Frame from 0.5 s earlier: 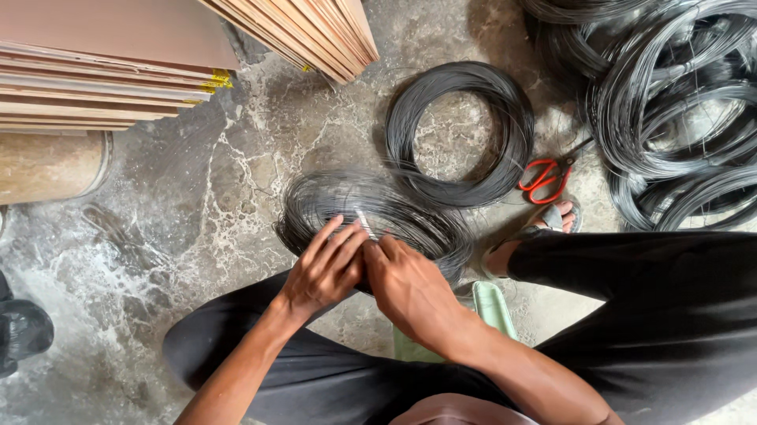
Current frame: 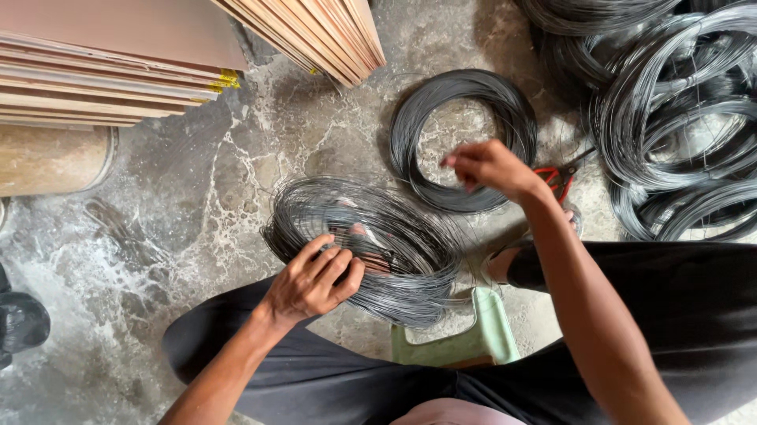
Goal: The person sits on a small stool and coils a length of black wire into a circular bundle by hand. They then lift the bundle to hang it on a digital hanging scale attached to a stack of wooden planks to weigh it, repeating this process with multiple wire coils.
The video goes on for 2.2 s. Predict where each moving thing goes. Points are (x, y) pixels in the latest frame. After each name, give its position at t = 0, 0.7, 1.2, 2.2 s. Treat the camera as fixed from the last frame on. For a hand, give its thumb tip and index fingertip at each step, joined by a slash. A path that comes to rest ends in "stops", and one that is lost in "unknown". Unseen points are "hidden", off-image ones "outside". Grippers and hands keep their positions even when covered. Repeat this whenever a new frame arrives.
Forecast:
loose black wire coil: (364, 250) (376, 234) (372, 251) (354, 274)
left hand: (351, 270)/(359, 262) (355, 249)/(367, 241) (366, 262)/(351, 262) (327, 303)/(311, 304)
right hand: (451, 158)/(450, 163) (376, 259)/(361, 249) (469, 157)/(477, 150) (451, 201)/(442, 215)

